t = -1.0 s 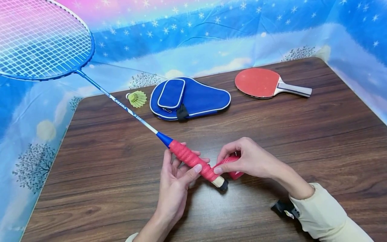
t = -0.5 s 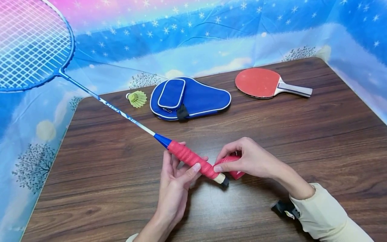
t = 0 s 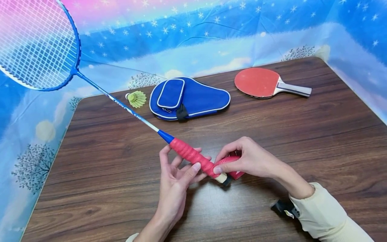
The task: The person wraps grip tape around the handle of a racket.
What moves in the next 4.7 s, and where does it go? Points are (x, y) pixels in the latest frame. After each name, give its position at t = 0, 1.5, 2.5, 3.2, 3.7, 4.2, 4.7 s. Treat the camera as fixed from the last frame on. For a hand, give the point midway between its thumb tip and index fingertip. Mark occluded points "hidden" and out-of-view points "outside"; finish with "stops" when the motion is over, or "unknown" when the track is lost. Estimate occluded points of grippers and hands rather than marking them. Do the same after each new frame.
blue badminton racket: (119, 102) (116, 101) (119, 103) (129, 93) (124, 104) (119, 102) (115, 101)
left hand: (185, 152) (185, 149) (188, 153) (188, 151) (188, 151) (188, 154) (192, 152)
right hand: (211, 164) (211, 165) (212, 170) (214, 167) (213, 168) (210, 173) (213, 173)

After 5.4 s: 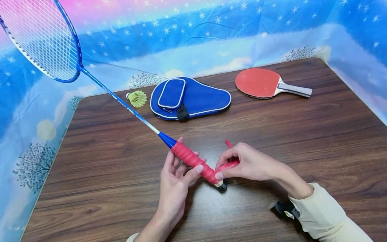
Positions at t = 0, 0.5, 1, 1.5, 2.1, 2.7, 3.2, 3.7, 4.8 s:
blue badminton racket: (121, 101) (115, 100) (122, 98) (116, 98) (121, 93) (110, 99) (109, 101) (115, 98) (122, 105)

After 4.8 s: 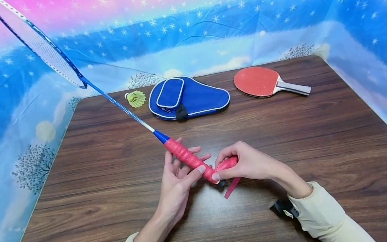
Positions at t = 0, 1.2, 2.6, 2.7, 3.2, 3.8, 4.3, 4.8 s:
blue badminton racket: (120, 106) (117, 96) (125, 91) (119, 92) (112, 92) (111, 96) (113, 100) (108, 92)
left hand: (188, 150) (185, 152) (187, 151) (186, 150) (182, 148) (180, 148) (184, 151) (185, 152)

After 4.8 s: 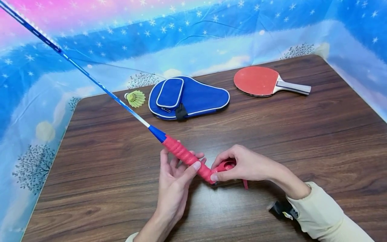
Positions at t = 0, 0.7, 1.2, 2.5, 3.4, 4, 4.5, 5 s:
blue badminton racket: (108, 92) (122, 95) (117, 86) (120, 94) (129, 87) (124, 84) (118, 88) (119, 84)
right hand: (209, 173) (210, 174) (216, 167) (208, 174) (210, 174) (212, 174) (213, 169) (211, 170)

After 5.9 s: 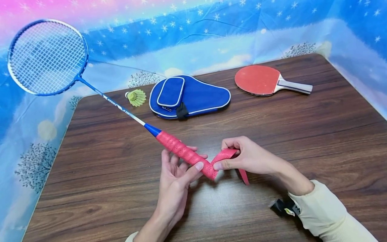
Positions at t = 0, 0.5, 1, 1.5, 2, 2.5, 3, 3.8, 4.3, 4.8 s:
blue badminton racket: (113, 102) (111, 98) (107, 98) (112, 103) (111, 111) (111, 108) (109, 113) (100, 110) (101, 96) (118, 105)
right hand: (217, 161) (215, 161) (210, 165) (214, 160) (214, 158) (213, 157) (213, 158) (212, 161) (210, 166) (212, 165)

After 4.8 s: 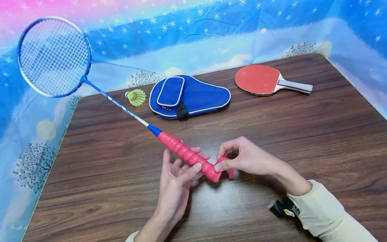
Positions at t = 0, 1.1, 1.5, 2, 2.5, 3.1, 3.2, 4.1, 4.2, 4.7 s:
blue badminton racket: (117, 104) (120, 97) (118, 96) (127, 93) (127, 91) (127, 89) (127, 88) (117, 87) (113, 90) (116, 96)
red grip tape: (223, 161) (222, 164) (220, 163) (221, 162) (221, 161) (221, 161) (221, 161) (222, 166) (222, 166) (217, 175)
left hand: (186, 151) (189, 150) (187, 149) (190, 151) (190, 150) (190, 150) (189, 150) (193, 152) stops
right hand: (212, 164) (211, 168) (212, 166) (213, 166) (213, 165) (214, 166) (214, 166) (212, 169) (213, 170) (222, 149)

